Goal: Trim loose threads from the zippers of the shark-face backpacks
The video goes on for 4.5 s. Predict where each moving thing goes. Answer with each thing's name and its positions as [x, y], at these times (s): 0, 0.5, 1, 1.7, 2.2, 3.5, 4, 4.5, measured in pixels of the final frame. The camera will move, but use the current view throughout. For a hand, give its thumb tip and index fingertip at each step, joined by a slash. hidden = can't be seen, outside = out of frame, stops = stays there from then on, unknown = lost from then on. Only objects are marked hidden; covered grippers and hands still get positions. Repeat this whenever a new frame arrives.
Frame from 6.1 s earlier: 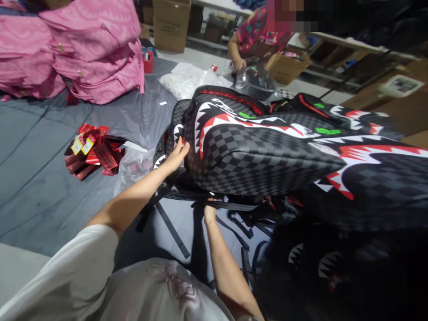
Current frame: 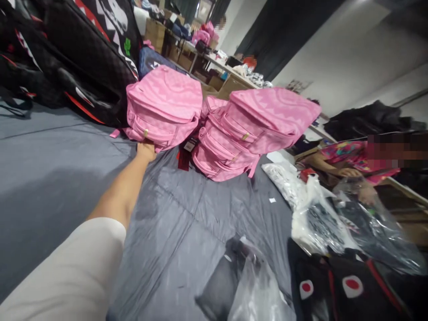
pink shark-face backpack: [165, 96] [139, 153] [121, 180] [83, 237] [87, 259] stops
pink shark-face backpack: [157, 134] [131, 228] outside hidden hidden hidden hidden hidden
stack of pink backpacks with red tags: [251, 132] [251, 132] [251, 132] [251, 132] [251, 132] [273, 160] [274, 168] [276, 178]
green pen-shaped thread trimmer: hidden hidden outside outside outside [277, 226] [264, 242] [248, 261]
left hand: [158, 157]/[154, 150] [139, 258]/[138, 240] unknown

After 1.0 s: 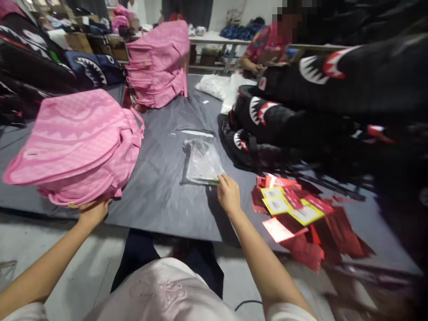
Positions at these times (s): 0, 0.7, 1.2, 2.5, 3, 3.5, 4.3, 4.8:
pink shark-face backpack: [98, 125] [92, 149] [108, 176] [108, 176] [108, 176] [108, 176] [93, 150] [130, 177]
pink shark-face backpack: [105, 139] [97, 164] stops
stack of pink backpacks with red tags: [158, 67] [158, 67] [158, 67] [176, 70] [175, 73] stops
clear plastic bag: [203, 162] [215, 159] stops
green pen-shaped thread trimmer: [214, 181] [206, 184] [199, 160] [197, 105] [190, 114] [182, 124] [207, 193] [171, 200]
right hand: [222, 188]/[218, 179] [211, 190]/[210, 188] [195, 159]/[199, 163] [196, 107]/[197, 107] unknown

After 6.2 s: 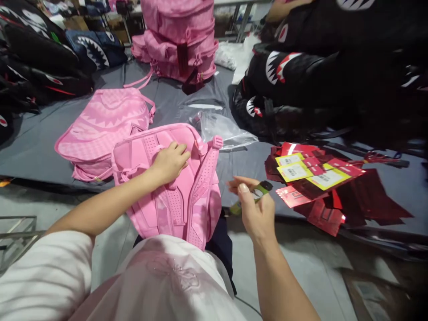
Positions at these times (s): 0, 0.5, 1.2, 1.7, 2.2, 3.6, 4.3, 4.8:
pink shark-face backpack: [171, 185] [167, 184] [159, 177] [160, 172] [158, 175] [165, 179] [184, 195] [188, 199]
green pen-shaped thread trimmer: [249, 198] [229, 200] [228, 182] [225, 176] [219, 180] [218, 175] [189, 200] [193, 215]
left hand: [186, 160]/[185, 156] [195, 172]/[191, 169] [195, 178]/[188, 166] [196, 179]/[190, 166] [193, 177]/[191, 175] [187, 169]/[184, 161] [152, 188]/[151, 183] [179, 161]/[195, 129]
right hand: [230, 184]/[224, 178] [227, 198]/[225, 182] [210, 174]/[212, 176] [210, 170]/[210, 174] [201, 173]/[204, 175] [203, 171]/[206, 175] [183, 188]/[172, 185] [184, 198]/[176, 192]

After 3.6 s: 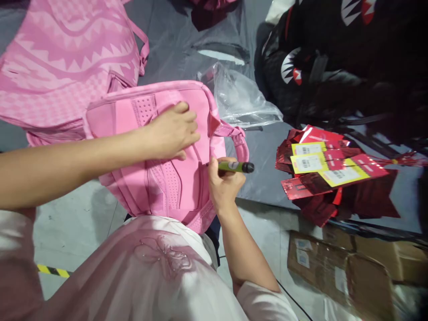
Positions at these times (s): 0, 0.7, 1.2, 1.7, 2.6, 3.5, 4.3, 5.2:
pink shark-face backpack: [157, 153] [179, 177] [182, 180] [185, 180] [184, 183] [186, 184] [182, 179] [183, 179]
green pen-shaped thread trimmer: [231, 167] [194, 207] [195, 221] [220, 186] [212, 159] [205, 164] [206, 165] [189, 158]
left hand: [189, 152]/[186, 140] [141, 189]/[139, 178] [180, 142]/[215, 91] [185, 147]/[224, 112] [193, 138]/[211, 118] [192, 138]/[212, 117] [190, 138]/[210, 115] [166, 137]/[201, 99]
right hand: [212, 158]/[214, 163] [187, 191]/[171, 186] [184, 195]/[175, 191] [202, 183]/[202, 160] [201, 162]/[195, 156] [198, 163]/[188, 157] [195, 164]/[189, 160] [182, 158]/[175, 147]

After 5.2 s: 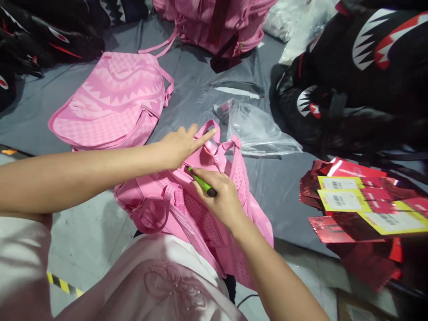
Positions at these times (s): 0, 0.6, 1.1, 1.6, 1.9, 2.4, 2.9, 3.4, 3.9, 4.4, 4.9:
pink shark-face backpack: [194, 201] [194, 200] [190, 202] [185, 200] [179, 200] [185, 201] stops
clear plastic bag: [255, 130] [255, 130] [255, 130] [255, 130] [255, 130] [255, 130] [255, 147] [306, 128] [308, 127] [254, 138] [294, 116]
green pen-shaped thread trimmer: [201, 182] [200, 180] [196, 175] [196, 175] [315, 178] [238, 155] hidden hidden hidden hidden hidden
left hand: [181, 160]/[216, 130] [179, 157]/[213, 134] [181, 156]/[213, 134] [179, 154]/[211, 134] [181, 152]/[211, 134] [228, 86]/[223, 85] [232, 122]/[228, 121] [290, 69]/[290, 71] [322, 45]/[318, 53] [260, 106]/[248, 90] [297, 82]/[301, 84]
right hand: [195, 181]/[188, 171] [191, 176]/[185, 167] [189, 173]/[188, 166] [189, 175]/[185, 170] [296, 168]/[284, 155] [243, 158]/[237, 155] [238, 169]/[236, 150] [245, 169]/[242, 152] [251, 166]/[246, 155] [244, 167]/[238, 152] [256, 165]/[267, 144]

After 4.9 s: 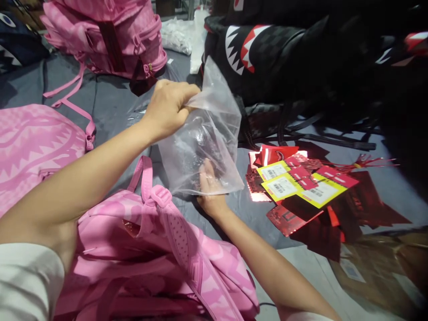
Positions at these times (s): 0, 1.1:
pink shark-face backpack: [154, 259] [157, 250]
clear plastic bag: [201, 138] [182, 152]
left hand: [188, 107]/[195, 107] [79, 305]/[103, 277]
right hand: [200, 185]/[198, 163] [204, 189]/[201, 183]

